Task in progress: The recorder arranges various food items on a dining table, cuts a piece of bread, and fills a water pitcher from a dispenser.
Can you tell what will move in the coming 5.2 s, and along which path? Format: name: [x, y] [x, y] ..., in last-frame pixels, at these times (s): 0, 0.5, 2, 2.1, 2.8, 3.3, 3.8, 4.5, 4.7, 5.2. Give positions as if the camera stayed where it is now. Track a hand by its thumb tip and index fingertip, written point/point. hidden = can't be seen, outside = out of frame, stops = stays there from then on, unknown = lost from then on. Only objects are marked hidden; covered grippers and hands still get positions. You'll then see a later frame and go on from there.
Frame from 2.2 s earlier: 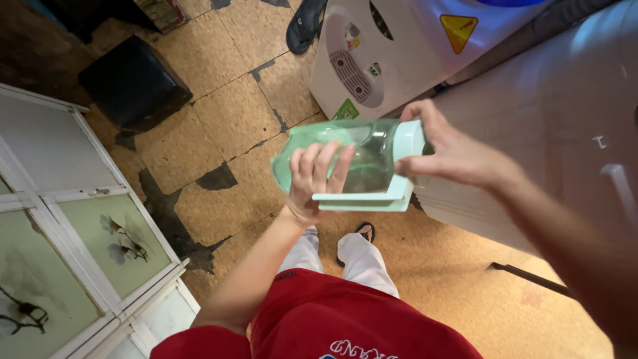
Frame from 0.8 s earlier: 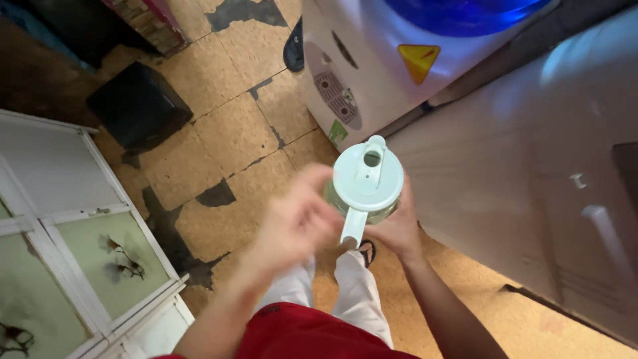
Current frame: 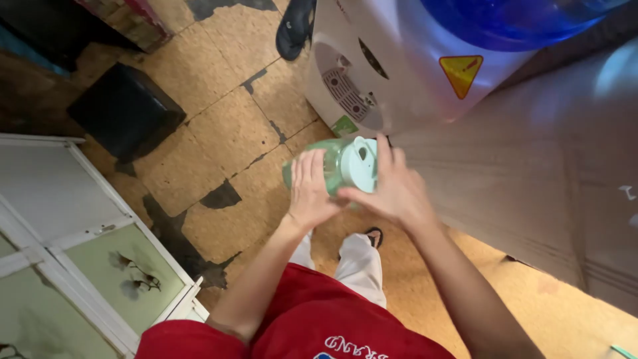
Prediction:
translucent green pitcher: [324, 168] [339, 168] [339, 134] [340, 133] [352, 122] stops
mint pitcher lid with handle: [362, 167] [374, 179] [404, 203] [402, 201] [399, 188] [401, 188] [402, 184] [412, 182] stops
left hand: [352, 194]/[324, 148] [336, 199]/[355, 148] [344, 158]/[325, 112] [345, 157]/[326, 112] [358, 146]/[340, 98] stops
right hand: [342, 191]/[379, 132] [386, 197]/[349, 185] [406, 223]/[406, 178] [404, 222]/[405, 175] [399, 210]/[405, 160] [402, 211]/[407, 162] [402, 205]/[406, 158] [414, 203]/[414, 155] [415, 199]/[414, 151] [414, 198]/[414, 150]

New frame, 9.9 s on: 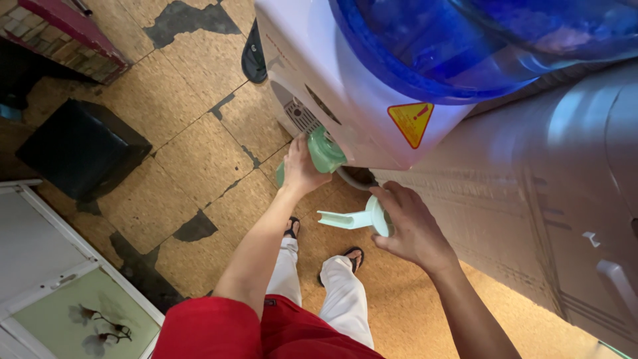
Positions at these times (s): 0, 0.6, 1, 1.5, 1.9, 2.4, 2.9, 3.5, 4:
translucent green pitcher: [317, 155] [317, 154] [318, 155] [318, 154] [317, 154] [317, 154] [318, 153] [309, 197] [328, 281]
mint pitcher lid with handle: [373, 216] [371, 215] [371, 217] [371, 217] [372, 217] [373, 215] [371, 215] [358, 192] [376, 311]
left hand: [328, 176]/[302, 131] [327, 175]/[301, 130] [327, 175]/[301, 130] [328, 175]/[302, 129] [327, 174]/[302, 130] [326, 174]/[301, 130] [327, 175]/[301, 130] [313, 218]/[289, 176] [348, 318]/[345, 250]
right hand: [376, 239]/[376, 188] [374, 237]/[374, 187] [373, 238]/[374, 188] [374, 239]/[373, 190] [376, 237]/[374, 187] [377, 237]/[375, 186] [375, 236]/[375, 186] [341, 222]/[367, 169] [369, 352]/[374, 249]

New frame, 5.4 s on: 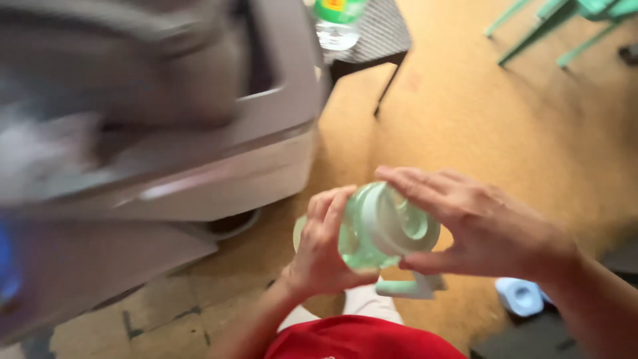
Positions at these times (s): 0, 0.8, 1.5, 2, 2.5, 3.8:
translucent green pitcher: [351, 229] [544, 41] outside outside outside outside
mint pitcher lid with handle: [401, 219] [578, 10] outside outside outside outside
left hand: [378, 262]/[351, 187] [559, 31]/outside outside outside outside outside
right hand: [399, 267]/[379, 164] [531, 76]/[553, 26] outside unknown

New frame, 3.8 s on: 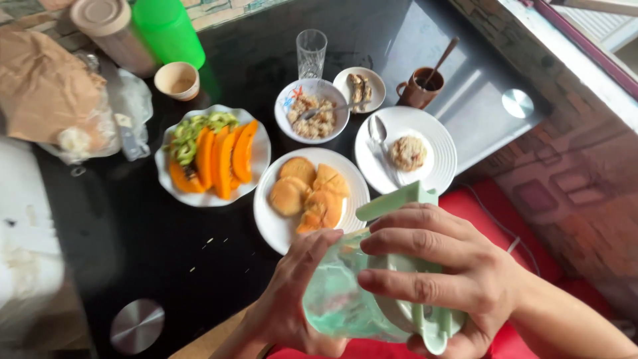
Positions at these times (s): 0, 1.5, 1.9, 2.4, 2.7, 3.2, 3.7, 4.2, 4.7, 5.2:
translucent green pitcher: [354, 291] [385, 150] [394, 40] [383, 50] [378, 52] [339, 61] stops
mint pitcher lid with handle: [419, 279] [465, 16] outside outside outside outside stops
left hand: [348, 332]/[338, 236] [411, 152]/[375, 101] [410, 56]/outside [396, 52]/[372, 2] [401, 34]/outside [372, 51]/[332, 9] [317, 76]/[271, 42] [317, 80]/[270, 43] [268, 132]/[260, 116] [259, 190]/[232, 185]
right hand: [423, 345]/[368, 279] [422, 102]/[402, 62] outside [394, 6]/outside [386, 6]/outside [397, 24]/outside [376, 47]/outside [360, 60]/[382, 14] [372, 93]/[372, 81] [375, 158]/[363, 147]

